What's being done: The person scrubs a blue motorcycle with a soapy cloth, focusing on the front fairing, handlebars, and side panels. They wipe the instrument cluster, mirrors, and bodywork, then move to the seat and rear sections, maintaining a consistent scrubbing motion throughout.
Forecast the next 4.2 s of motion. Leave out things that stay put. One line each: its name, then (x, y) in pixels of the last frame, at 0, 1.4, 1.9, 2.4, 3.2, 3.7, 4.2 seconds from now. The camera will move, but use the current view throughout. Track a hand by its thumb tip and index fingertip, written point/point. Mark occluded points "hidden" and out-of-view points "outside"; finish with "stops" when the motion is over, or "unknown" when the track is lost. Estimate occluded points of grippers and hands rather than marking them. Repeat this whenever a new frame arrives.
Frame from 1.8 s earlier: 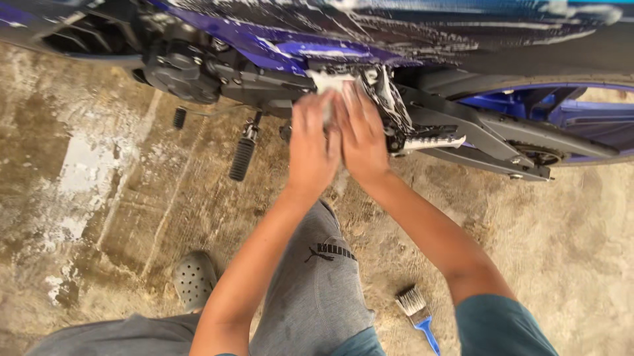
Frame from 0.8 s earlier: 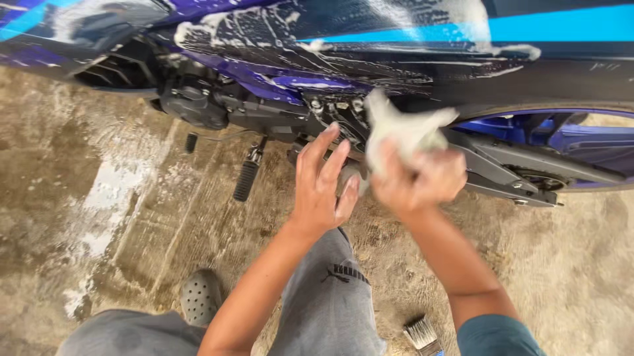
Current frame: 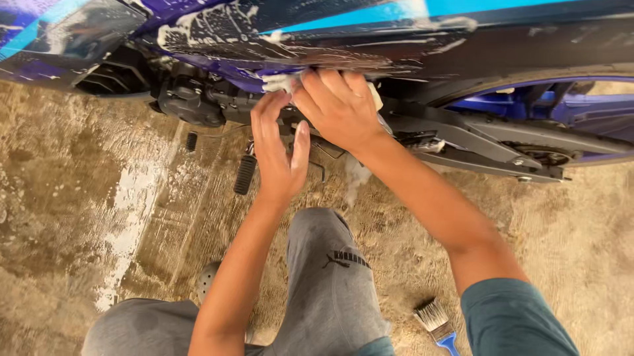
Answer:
white soapy cloth: (312, 87) outside outside outside outside outside outside
left hand: (307, 124)/(288, 97) (409, 78)/(391, 2) (576, 69)/outside (601, 88)/outside (599, 78)/outside (578, 81)/outside (557, 58)/outside
right hand: (307, 95)/(304, 86) (586, 18)/outside outside outside outside outside outside

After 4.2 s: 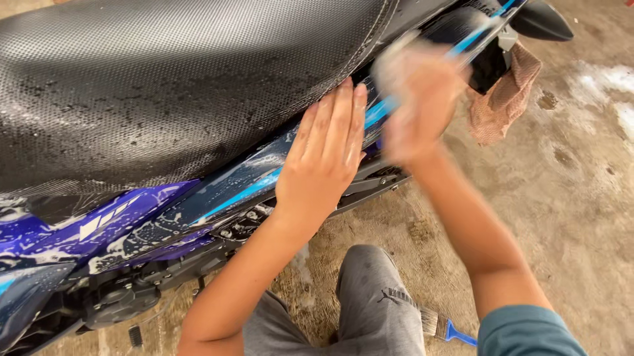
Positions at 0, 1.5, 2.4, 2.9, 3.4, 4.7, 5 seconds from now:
white soapy cloth: (396, 61) (512, 63) (414, 75) (488, 70) (497, 68) (508, 94) (526, 77)
left hand: (353, 131)/(348, 91) (349, 152)/(326, 126) (402, 128)/(414, 89) (395, 135)/(457, 71) (411, 154)/(467, 82) (518, 307)/(468, 179) (541, 312)/(487, 200)
right hand: (419, 93)/(410, 56) (414, 123)/(427, 84) (417, 107)/(421, 75) (456, 100)/(483, 71) (460, 112)/(488, 82) (491, 149)/(512, 103) (524, 121)/(527, 75)

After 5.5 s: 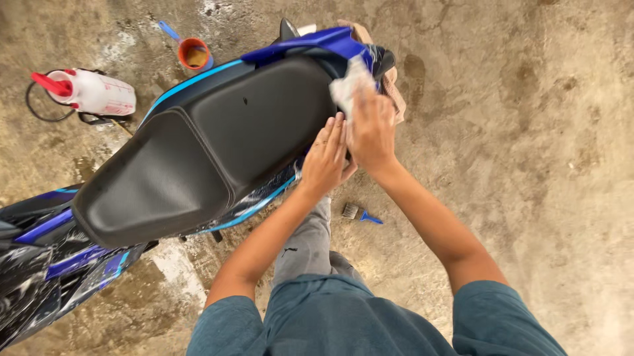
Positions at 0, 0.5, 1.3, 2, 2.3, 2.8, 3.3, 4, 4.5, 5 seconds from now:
white soapy cloth: (352, 85) (361, 94) (361, 16) outside outside outside outside outside outside outside
left hand: (353, 157)/(342, 125) (384, 158)/(362, 117) (413, 44)/(358, 13) outside outside outside outside outside outside outside
right hand: (350, 114)/(358, 83) (365, 113)/(356, 95) (378, 32)/(359, 13) outside outside outside outside outside outside outside

